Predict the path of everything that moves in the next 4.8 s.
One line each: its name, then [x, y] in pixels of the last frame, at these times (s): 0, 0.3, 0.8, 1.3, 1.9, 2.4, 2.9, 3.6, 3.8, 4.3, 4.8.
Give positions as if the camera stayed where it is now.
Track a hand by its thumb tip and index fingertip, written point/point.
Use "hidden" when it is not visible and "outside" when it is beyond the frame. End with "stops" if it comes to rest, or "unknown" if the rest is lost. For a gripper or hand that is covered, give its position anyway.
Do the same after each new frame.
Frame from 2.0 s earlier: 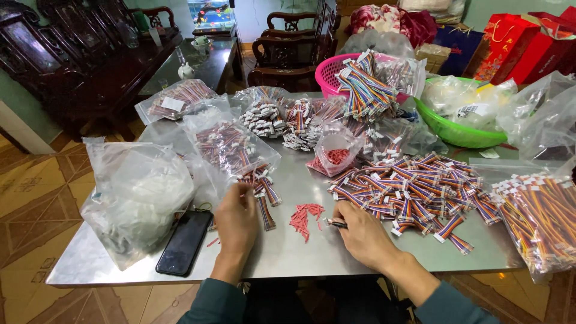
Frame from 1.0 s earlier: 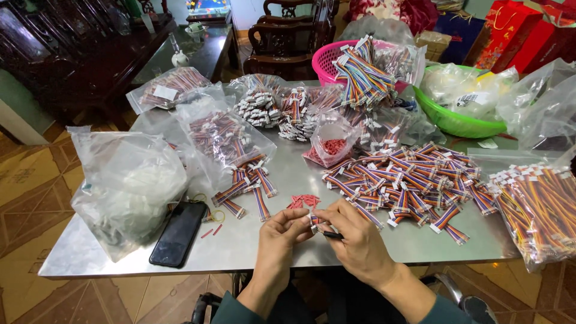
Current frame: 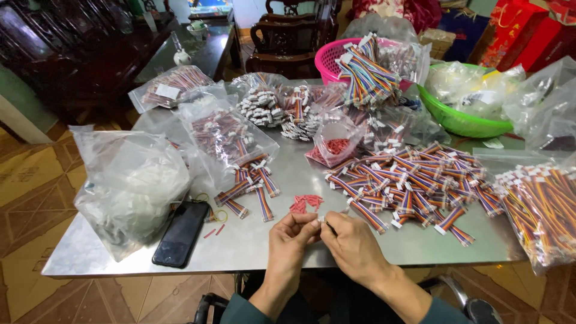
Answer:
small black hand tool: [330, 229] [338, 216] [349, 196] [323, 217] [343, 225] [330, 233] [332, 226] [328, 210] [327, 206] [325, 197] [334, 197]
short multicolored ribbon cable: [233, 193] [233, 193] [237, 189] [242, 184] [316, 218] [314, 224] [322, 222] [353, 176] [370, 167] hidden hidden
short multicolored ribbon cable: [236, 208] [236, 208] [236, 208] [236, 208] [236, 208] [236, 208] [236, 208] [236, 208] [237, 205] [227, 194] [287, 180]
left hand: [319, 222]/[316, 219] [311, 215]/[310, 210] [257, 190]/[254, 180] [251, 179]/[255, 170] [306, 218]/[306, 209] [313, 222]/[316, 217] [317, 222]/[316, 218] [242, 208]/[250, 193] [224, 203]/[235, 190] [235, 193]/[241, 187] [277, 196]/[274, 189]
right hand: [325, 224]/[334, 235] [325, 226]/[329, 214] [343, 204]/[338, 198] [331, 223]/[321, 214] [328, 224]/[322, 201] [315, 231]/[307, 210] [326, 224]/[342, 236] [354, 187]/[355, 180] [364, 176]/[367, 163] [323, 203]/[320, 198] [332, 205]/[328, 199]

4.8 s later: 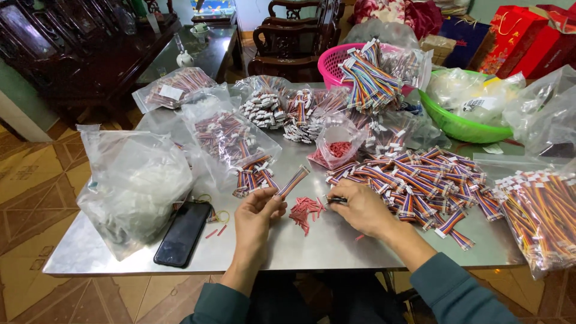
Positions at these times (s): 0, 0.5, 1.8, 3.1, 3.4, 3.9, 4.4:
small black hand tool: [336, 200] [370, 235] [341, 237] [361, 187] [344, 188] [345, 202] [372, 209]
short multicolored ribbon cable: [292, 183] [299, 186] [325, 227] hidden hidden hidden hidden
short multicolored ribbon cable: [268, 205] [268, 205] [268, 205] hidden [272, 206] [279, 207] [293, 211]
left hand: [279, 199]/[276, 191] [281, 200]/[277, 193] [319, 226]/[320, 218] [292, 220]/[286, 202] [267, 217]/[259, 223] [276, 207]/[275, 208] [299, 205]/[297, 203]
right hand: [333, 208]/[329, 202] [364, 236]/[358, 234] [326, 234]/[321, 221] [363, 193]/[359, 188] [340, 195]/[337, 188] [346, 207]/[341, 201] [358, 210]/[355, 209]

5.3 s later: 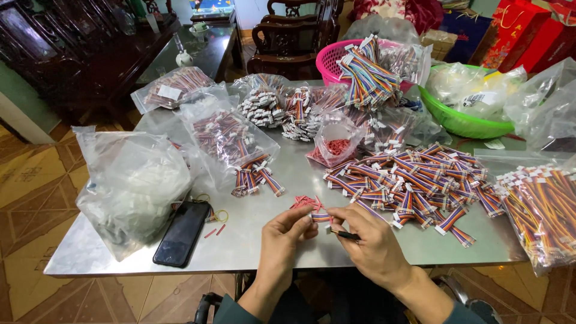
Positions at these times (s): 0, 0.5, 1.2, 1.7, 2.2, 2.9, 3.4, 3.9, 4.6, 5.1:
small black hand tool: [345, 234] [336, 239] [332, 232] [356, 242] [377, 250] [374, 250] [374, 249] [369, 237] [320, 206] [342, 210]
bunch of multicolored ribbon cables: hidden hidden hidden hidden [257, 159] [265, 170] [257, 174] [246, 186] stops
short multicolored ribbon cable: hidden hidden hidden hidden hidden hidden hidden [282, 148] [285, 190] [302, 203]
left hand: [309, 218]/[313, 207] [319, 224]/[322, 219] [320, 224]/[319, 219] [292, 196]/[270, 174] [253, 174]/[245, 159] [272, 196]/[261, 172] [284, 175]/[290, 176] [286, 150]/[288, 141] [279, 216]/[284, 206] [282, 214]/[281, 207]
right hand: [334, 227]/[326, 211] [326, 236]/[315, 215] [325, 229]/[335, 236] [388, 180]/[406, 173] [366, 257]/[366, 246] [362, 253]/[364, 243] [362, 253]/[365, 243] [355, 241]/[358, 236] [327, 213]/[321, 205] [332, 210]/[323, 206]

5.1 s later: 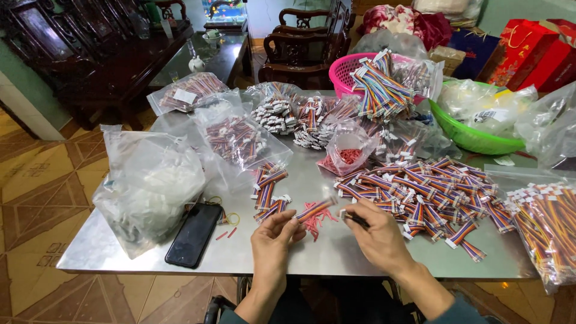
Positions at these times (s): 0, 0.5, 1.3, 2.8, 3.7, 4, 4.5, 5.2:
small black hand tool: [356, 219] [346, 245] [347, 243] [394, 184] hidden hidden [288, 223] [354, 227]
short multicolored ribbon cable: [315, 210] [326, 228] [328, 235] [385, 173] hidden hidden hidden hidden
short multicolored ribbon cable: hidden hidden hidden hidden [274, 183] [253, 187] [278, 189] [321, 214]
left hand: [295, 220]/[294, 213] [315, 229]/[317, 220] [323, 234]/[325, 225] [287, 208]/[281, 197] [249, 190]/[249, 181] [238, 201]/[237, 191] [260, 207]/[259, 197] [297, 220]/[299, 212]
right hand: [345, 219]/[337, 214] [333, 234]/[330, 219] [328, 239]/[325, 226] [381, 188]/[389, 184] [357, 217]/[345, 213] [381, 172]/[384, 157] [287, 229]/[289, 227] [342, 228]/[336, 223]

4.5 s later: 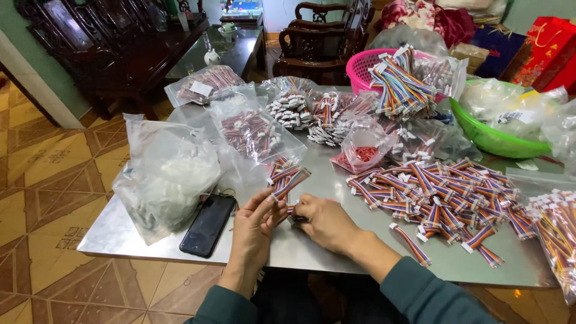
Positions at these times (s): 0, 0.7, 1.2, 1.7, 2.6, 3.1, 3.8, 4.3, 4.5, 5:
small black hand tool: [300, 218] [368, 225] [366, 233] [384, 217] [356, 241] [357, 240] [351, 230] [347, 223] [338, 227] [368, 224]
short multicolored ribbon cable: [291, 184] [334, 210] [342, 234] [355, 233] [339, 232] [346, 229] hidden hidden hidden hidden
short multicolored ribbon cable: [294, 208] [294, 208] [294, 208] [294, 208] [294, 208] [294, 208] [308, 220] [311, 212] [317, 211] [336, 207]
left hand: [272, 200]/[272, 190] [309, 215]/[311, 207] [331, 231]/[333, 224] [328, 231]/[330, 225] [333, 231]/[335, 226] [335, 230]/[335, 225] [328, 219]/[333, 210] [309, 204]/[315, 201] [296, 191]/[308, 178] [313, 213]/[314, 203]
right hand: [298, 223]/[300, 222] [356, 225]/[350, 219] [351, 238]/[355, 230] [365, 218]/[364, 214] [339, 238]/[338, 229] [346, 234]/[363, 249] [369, 220]/[367, 209] [344, 231]/[338, 222] [347, 233]/[343, 225] [349, 223]/[340, 211]

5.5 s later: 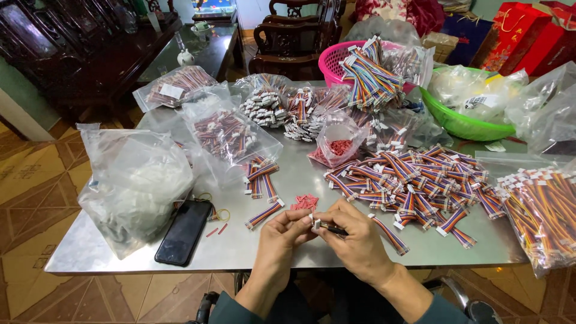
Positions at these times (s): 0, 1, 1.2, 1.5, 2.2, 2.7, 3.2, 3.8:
small black hand tool: [332, 229] [335, 226] [331, 228] [335, 225] [332, 232] [326, 219] [322, 207] [336, 212]
short multicolored ribbon cable: [314, 221] [322, 221] [322, 219] [322, 220] [324, 223] [394, 156] hidden hidden
short multicolored ribbon cable: [265, 214] [265, 214] [265, 214] [265, 214] [265, 214] [272, 210] [277, 211] hidden
left hand: [310, 219]/[312, 214] [313, 222]/[314, 216] [316, 223]/[314, 218] [316, 222]/[314, 217] [320, 226]/[318, 223] [283, 218]/[279, 206] [279, 214]/[281, 205] [289, 203]/[289, 201]
right hand: [315, 229]/[313, 215] [327, 223]/[339, 233] [323, 225]/[335, 235] [326, 223]/[343, 235] [327, 230]/[338, 239] [387, 171]/[402, 145] [318, 215]/[311, 209] [323, 222]/[328, 218]

